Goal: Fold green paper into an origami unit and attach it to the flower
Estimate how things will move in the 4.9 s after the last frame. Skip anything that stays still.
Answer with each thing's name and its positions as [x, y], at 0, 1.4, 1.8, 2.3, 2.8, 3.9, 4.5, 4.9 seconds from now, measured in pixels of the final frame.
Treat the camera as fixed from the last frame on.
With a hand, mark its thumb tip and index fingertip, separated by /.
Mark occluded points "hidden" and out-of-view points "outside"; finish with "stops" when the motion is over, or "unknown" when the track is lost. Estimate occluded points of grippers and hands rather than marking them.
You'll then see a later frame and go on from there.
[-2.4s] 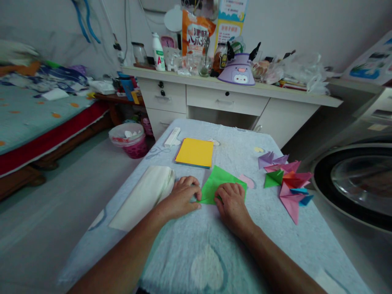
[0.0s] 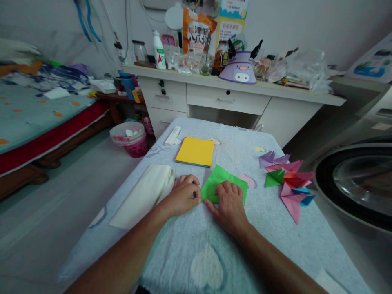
left hand: [199, 198]/[200, 201] [201, 201]/[200, 198] [199, 199]/[198, 199] [198, 199]/[200, 197] [197, 200]/[200, 200] [200, 198]/[201, 198] [188, 199]/[200, 195] [202, 199]/[201, 195]

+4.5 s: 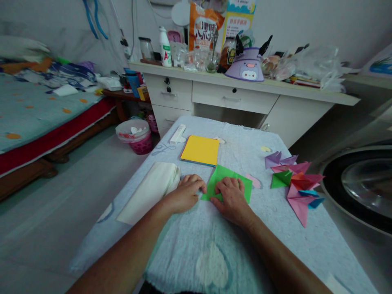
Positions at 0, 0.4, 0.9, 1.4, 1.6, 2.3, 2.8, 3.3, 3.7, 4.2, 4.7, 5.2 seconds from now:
left hand: [193, 197]/[205, 194] [207, 198]/[206, 194] [204, 198]/[206, 196] [202, 198]/[207, 196] [204, 197]/[216, 193] [215, 207]/[225, 204] [216, 207]/[225, 203] [215, 207]/[226, 203] [216, 209]/[226, 204] [217, 210]/[226, 204] [214, 209]/[218, 206] [213, 211]/[219, 206]
right hand: [212, 198]/[216, 194] [212, 198]/[217, 194] [223, 199]/[227, 190] [234, 200]/[241, 190] [237, 200]/[241, 196] [241, 196]/[245, 200] [241, 193]/[244, 199] [241, 192]/[245, 198] [242, 193]/[242, 193] [229, 198]/[234, 197] [232, 199]/[240, 191] [249, 201]/[251, 188]

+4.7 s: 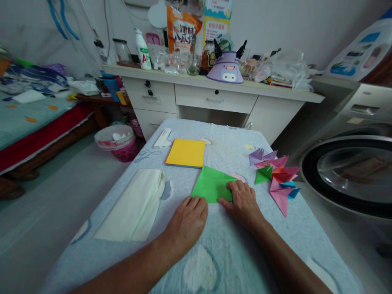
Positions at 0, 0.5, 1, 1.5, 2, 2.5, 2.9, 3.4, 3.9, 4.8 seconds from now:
green origami paper sheet: [214, 185] [214, 186] [213, 186] [213, 186] [213, 185] [214, 186] [216, 187] [214, 182] [214, 183] [208, 195]
left hand: [202, 211]/[206, 208] [201, 213]/[206, 207] [203, 212]/[207, 208] [189, 214]/[197, 207] [177, 216]/[186, 206] [195, 204]/[189, 194] [193, 198]/[194, 195] [202, 201]/[209, 184] [199, 205]/[210, 205] [216, 219]/[212, 221]
right hand: [220, 199]/[227, 189] [236, 199]/[237, 185] [220, 200]/[218, 199] [219, 201]/[218, 199] [221, 200]/[219, 199] [229, 188]/[228, 180] [237, 183]/[235, 174] [233, 184]/[234, 186] [234, 183]/[235, 184] [231, 187]/[230, 177]

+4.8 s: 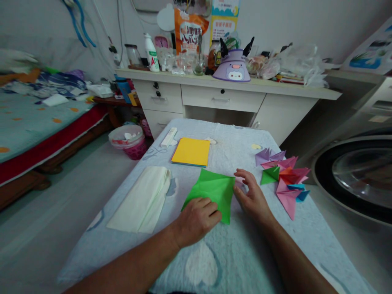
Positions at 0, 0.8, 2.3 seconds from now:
green origami paper sheet: [211, 194] [208, 185] [208, 188]
left hand: [219, 218]/[215, 219] [205, 207]/[210, 206] [206, 205]/[206, 207]
right hand: [235, 186]/[234, 176] [235, 202]/[227, 200] [229, 204]/[229, 206]

